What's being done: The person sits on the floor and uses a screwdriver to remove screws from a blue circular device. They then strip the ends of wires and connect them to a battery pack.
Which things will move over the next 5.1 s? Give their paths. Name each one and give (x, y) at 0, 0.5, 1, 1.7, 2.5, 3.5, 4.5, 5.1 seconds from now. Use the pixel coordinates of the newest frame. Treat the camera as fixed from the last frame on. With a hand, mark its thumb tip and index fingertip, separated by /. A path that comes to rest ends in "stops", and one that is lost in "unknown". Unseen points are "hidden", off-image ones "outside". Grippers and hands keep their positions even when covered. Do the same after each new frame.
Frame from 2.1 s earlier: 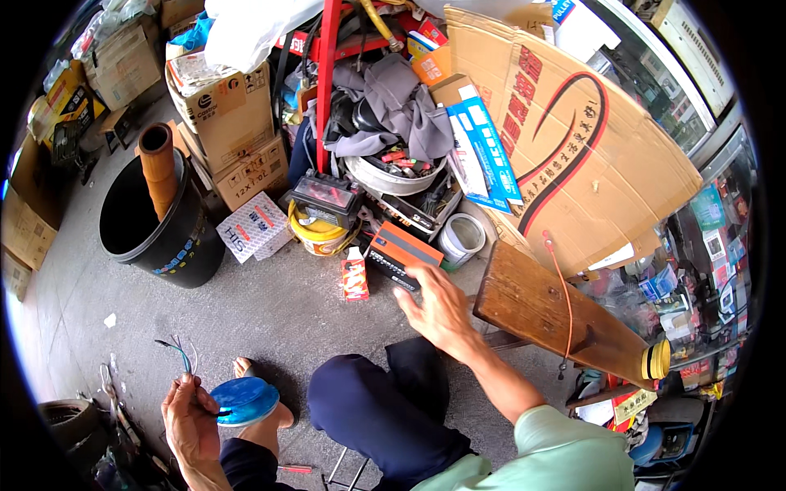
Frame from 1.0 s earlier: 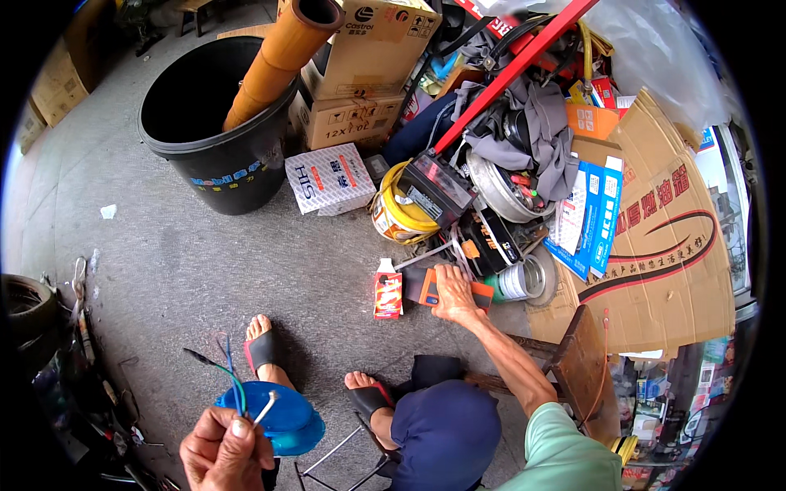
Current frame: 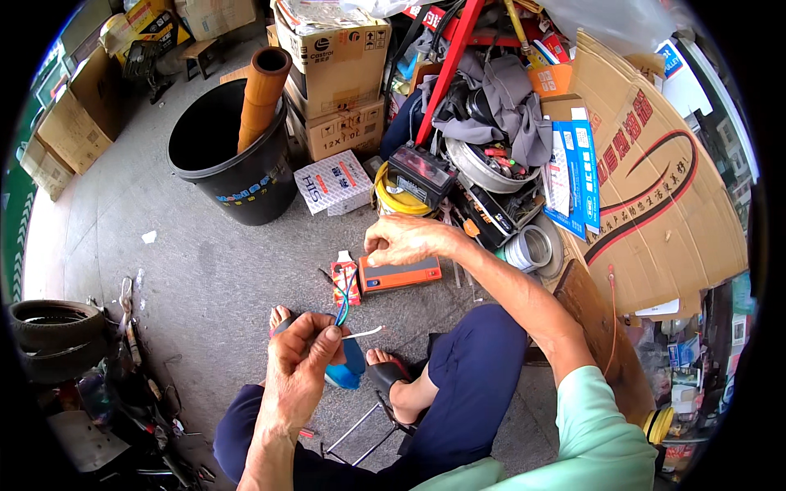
blue circular device with wires: (339, 360) (361, 369) (361, 363) (356, 356) (344, 365) (358, 370) (362, 379) (342, 375)
left hand: (337, 330)/(345, 337) (343, 347)/(350, 346) (311, 338)/(312, 339) (312, 343)/(311, 334) (317, 347)/(312, 343) (337, 353)/(339, 346) (323, 353)/(333, 351) (314, 346)/(322, 346)
right hand: (373, 269)/(370, 256) (341, 337)/(347, 325) (340, 326)/(339, 327) (343, 313)/(330, 320) (338, 312)/(333, 321) (326, 322)/(322, 318) (325, 321)/(326, 320) (333, 331)/(336, 329)

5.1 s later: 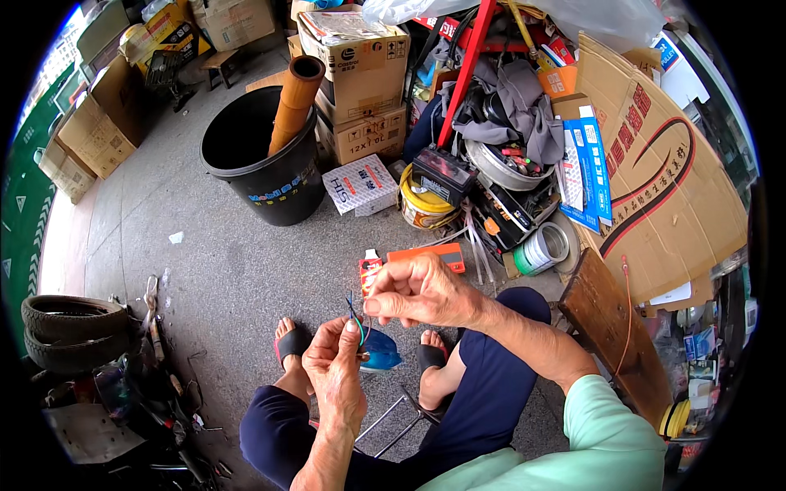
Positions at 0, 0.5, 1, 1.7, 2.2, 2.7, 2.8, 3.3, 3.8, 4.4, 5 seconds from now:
blue circular device with wires: (377, 349) (390, 350) (379, 343) (412, 310) (404, 316) (407, 304) (408, 304) (423, 304) stops
left hand: (351, 323)/(358, 323) (357, 328)/(359, 320) (366, 325)/(358, 320) (371, 296)/(372, 291) (378, 317)/(379, 312) (388, 317)/(389, 314) (388, 316)/(389, 314) (407, 299)/(411, 299) (408, 297)/(409, 298) (402, 284)/(405, 287) (402, 284)/(407, 286)
right hand: (371, 303)/(373, 304) (365, 297)/(359, 292) (390, 315)/(384, 307) (428, 294)/(428, 301) (435, 299)/(429, 303) (437, 303)/(435, 309) (438, 301)/(435, 306) (462, 284)/(460, 283) (459, 274)/(455, 280) stops

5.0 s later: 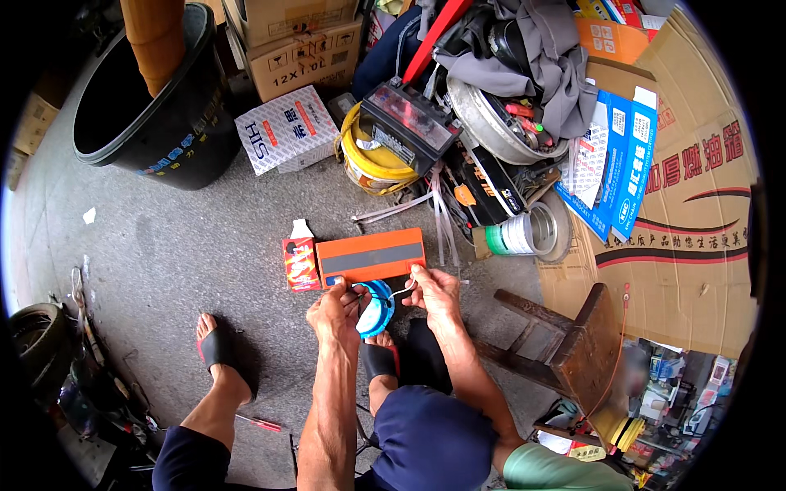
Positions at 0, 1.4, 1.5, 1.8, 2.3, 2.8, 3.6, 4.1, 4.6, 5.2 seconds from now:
blue circular device with wires: (373, 308) (366, 322) (366, 322) (366, 314) (367, 311) (367, 312) (365, 317) (351, 304) (347, 304) (342, 308)
left hand: (339, 280)/(346, 282) (337, 280)/(344, 284) (337, 280)/(344, 285) (339, 279)/(344, 283) (337, 279)/(343, 282) (336, 279)/(342, 282) (338, 281)/(343, 282) (333, 308)/(341, 309) (352, 314)/(355, 308) (342, 320)/(342, 311)
right hand: (416, 266)/(411, 278) (372, 302)/(371, 291) (366, 309)/(365, 294) (376, 289)/(374, 284) (395, 282)/(387, 285) (396, 287)/(388, 283) (375, 296)/(368, 289) (377, 307)/(375, 302) (372, 304)/(370, 297) (362, 325)/(362, 324)

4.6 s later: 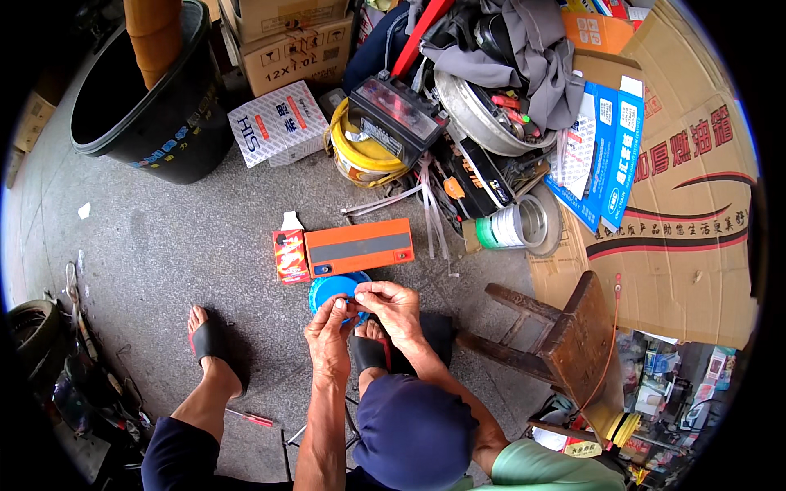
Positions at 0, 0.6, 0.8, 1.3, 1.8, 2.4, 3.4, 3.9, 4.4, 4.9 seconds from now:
blue circular device with wires: (336, 295) (331, 298) (321, 307) (243, 407) outside outside (154, 485) (151, 479) (158, 472) outside
left hand: (341, 304)/(344, 298) (331, 310)/(331, 301) (331, 317)/(331, 308) (250, 435)/(248, 416) outside outside/(182, 487) (173, 485)/(164, 481) (181, 482)/(172, 480) (183, 476)/(171, 471) (174, 479)/(172, 472)
right hand: (361, 294)/(360, 288) (351, 315)/(351, 314) (342, 326)/(342, 324) (308, 377)/(291, 358) outside outside/(167, 487) (162, 486)/(159, 483) outside (166, 472)/(170, 476) (154, 445)/(158, 457)

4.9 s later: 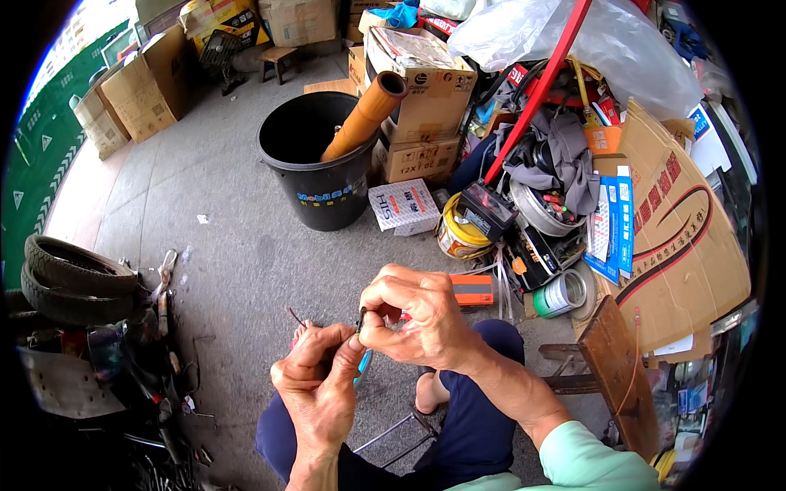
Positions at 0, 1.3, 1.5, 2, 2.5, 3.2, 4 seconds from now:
blue circular device with wires: (361, 362) (364, 371) (365, 360) (367, 377) (354, 365) (368, 376) (368, 372)
left hand: (361, 341)/(356, 341) (358, 342)/(357, 337) (354, 340)/(353, 337) (335, 344)/(344, 339) (350, 349)/(352, 350) (358, 354)/(357, 351) (351, 366)/(351, 368)
right hand: (375, 301)/(387, 300) (360, 335)/(369, 329) (360, 329)/(368, 325) (364, 337)/(362, 320) (373, 357)/(366, 341) (368, 356)/(369, 348) (384, 301)/(393, 302)

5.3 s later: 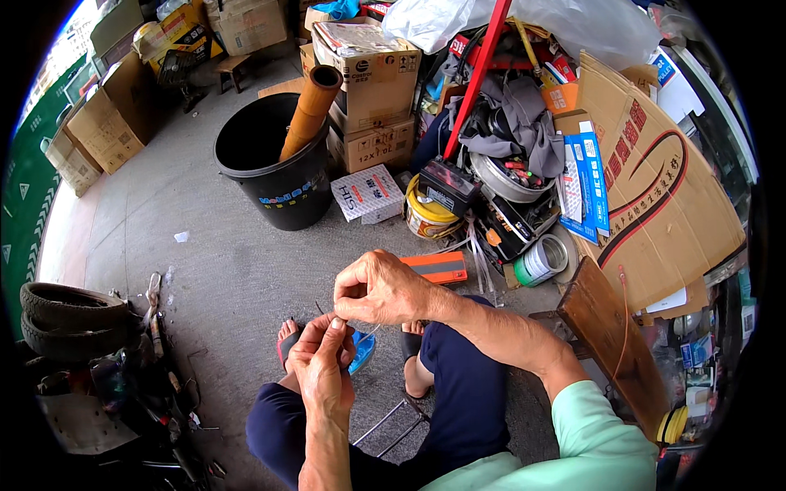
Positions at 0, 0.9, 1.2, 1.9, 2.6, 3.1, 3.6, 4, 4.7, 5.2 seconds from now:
blue circular device with wires: (360, 350) (403, 333) (408, 317) (422, 305) (431, 310) stops
left hand: (339, 319)/(342, 317) (380, 317)/(383, 318) (383, 318)/(385, 318) (411, 299)/(414, 299) (407, 295)/(408, 297) stops
right hand: (343, 309)/(349, 309) (417, 316)/(407, 314) (434, 315)/(432, 314) (464, 287)/(461, 290) (462, 279)/(458, 286) stops

